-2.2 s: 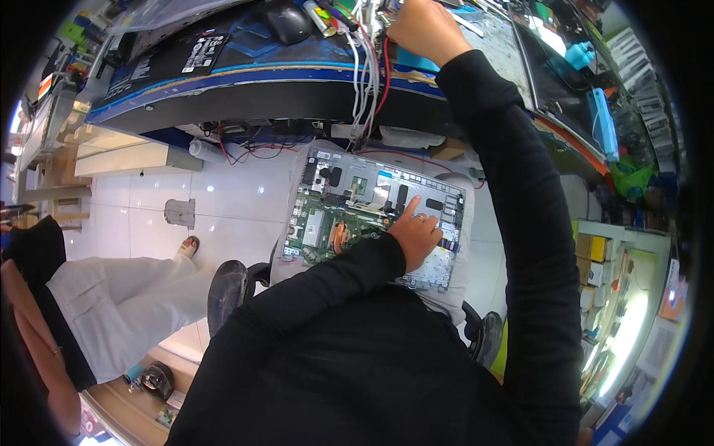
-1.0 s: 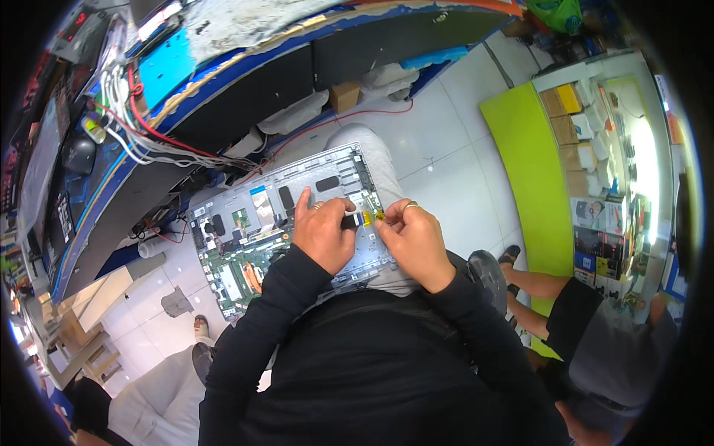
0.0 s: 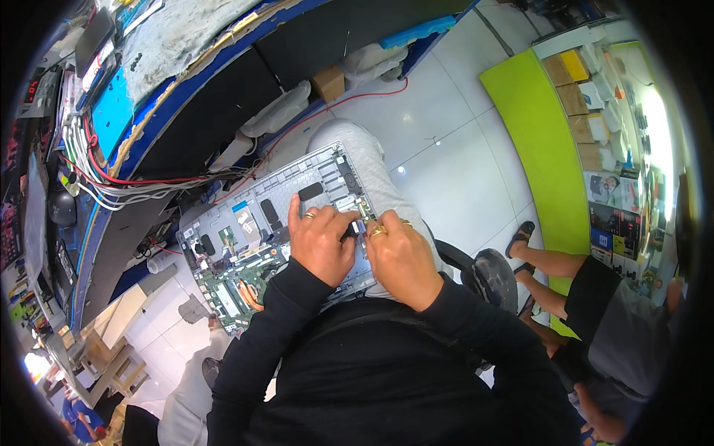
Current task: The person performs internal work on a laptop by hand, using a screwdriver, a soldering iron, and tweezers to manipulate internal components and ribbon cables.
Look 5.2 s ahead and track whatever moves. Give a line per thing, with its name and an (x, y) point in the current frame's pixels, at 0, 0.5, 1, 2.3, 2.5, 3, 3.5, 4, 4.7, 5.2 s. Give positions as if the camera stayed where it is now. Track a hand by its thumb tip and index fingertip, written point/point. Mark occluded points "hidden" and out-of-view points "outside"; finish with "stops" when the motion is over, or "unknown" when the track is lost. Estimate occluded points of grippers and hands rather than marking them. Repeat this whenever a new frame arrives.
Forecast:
left hand: (345, 237)/(358, 216) (339, 232)/(345, 215) (350, 231)/(351, 222) (336, 234)/(335, 231) stops
right hand: (374, 239)/(376, 234) (375, 237)/(376, 225) (366, 237)/(369, 236) (363, 205)/(361, 202) (365, 209)/(363, 206) (364, 207)/(360, 205) (369, 205)/(364, 203) (365, 206)/(358, 203) (369, 207)/(362, 201) (369, 209)/(361, 207)

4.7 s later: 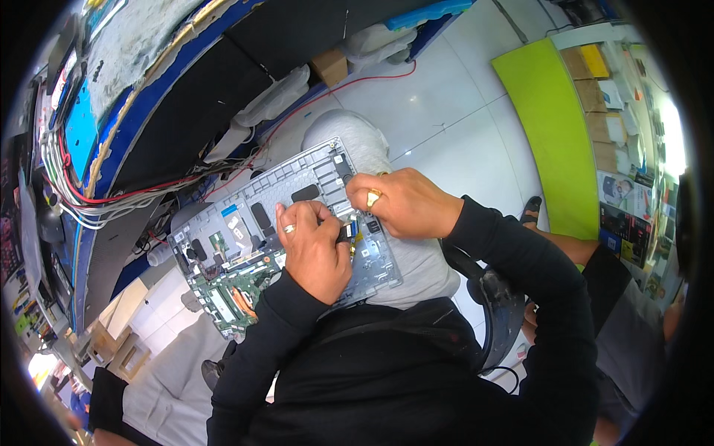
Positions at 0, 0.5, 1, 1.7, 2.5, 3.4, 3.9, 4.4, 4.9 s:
left hand: (336, 243)/(334, 235) (339, 243)/(337, 235) (336, 244)/(337, 233) (333, 243)/(335, 230) (335, 239)/(337, 228) (335, 243)/(338, 232) (337, 236)/(338, 228) stops
right hand: (371, 210)/(364, 204) (372, 212)/(363, 211) (368, 209)/(339, 191) (361, 207)/(339, 193) (362, 206)/(348, 199) (375, 208)/(342, 205) (370, 214)/(353, 197) (368, 207)/(356, 194) (368, 207)/(364, 203)

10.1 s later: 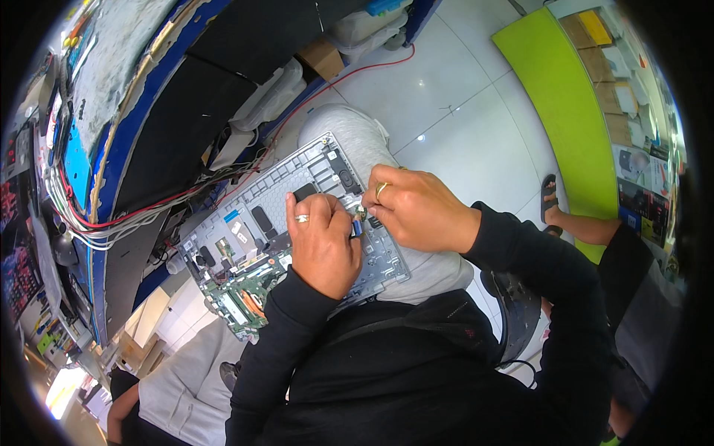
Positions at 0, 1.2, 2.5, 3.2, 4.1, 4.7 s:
left hand: (347, 236)/(346, 218) (350, 230)/(344, 223) (354, 240)/(362, 221) (360, 217)/(352, 215) (355, 222)/(349, 212) (357, 223)/(353, 212)
right hand: (376, 209)/(372, 205) (388, 262)/(386, 252) (387, 261)/(383, 249) (393, 262)/(394, 257) (387, 258)/(388, 245) (395, 262)/(386, 245)

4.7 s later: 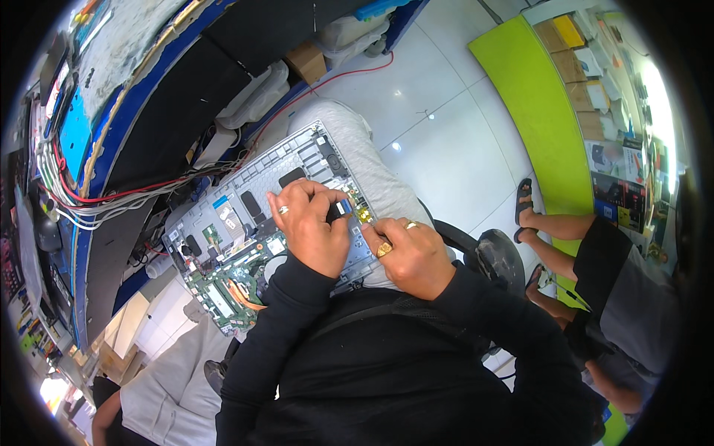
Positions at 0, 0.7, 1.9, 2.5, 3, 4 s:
right hand: (381, 245)/(372, 228) (380, 242)/(374, 227) (379, 242)/(374, 226) (391, 242)/(375, 222) (398, 243)/(375, 224) (373, 213)/(367, 203)

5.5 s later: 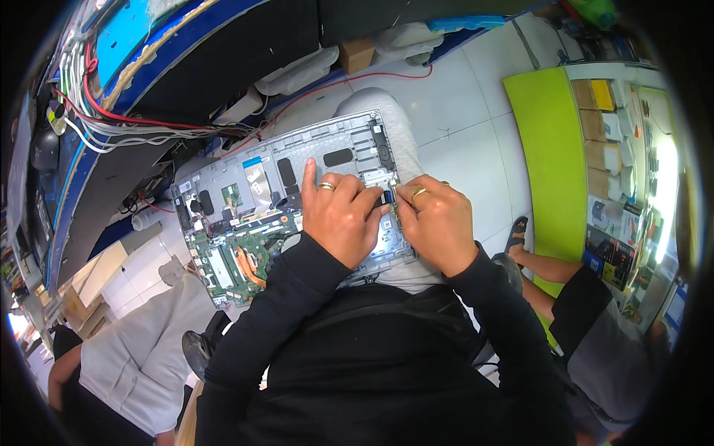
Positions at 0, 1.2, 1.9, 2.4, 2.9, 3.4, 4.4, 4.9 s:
small green circuit board with yellow tape: (396, 196) (396, 197) (396, 196) (393, 186) (392, 186) (392, 187) (389, 200) (387, 209)
black ribbon cable with blue tip: (383, 198) (383, 197) (384, 197) (384, 197) (384, 198) (382, 200) (366, 200) (359, 201)
left hand: (381, 208)/(379, 193) (383, 207)/(381, 191) (382, 206)/(383, 191) (378, 205)/(381, 190) (377, 205)/(380, 191) (379, 212)/(387, 195) (375, 210)/(387, 192) (330, 234)/(331, 214)
right hand: (403, 198)/(405, 199) (404, 200)/(402, 193) (402, 199)/(402, 194) (392, 200)/(402, 201) (396, 199)/(404, 206) (398, 200)/(402, 196) (406, 219)/(400, 202) (394, 142)/(395, 130)

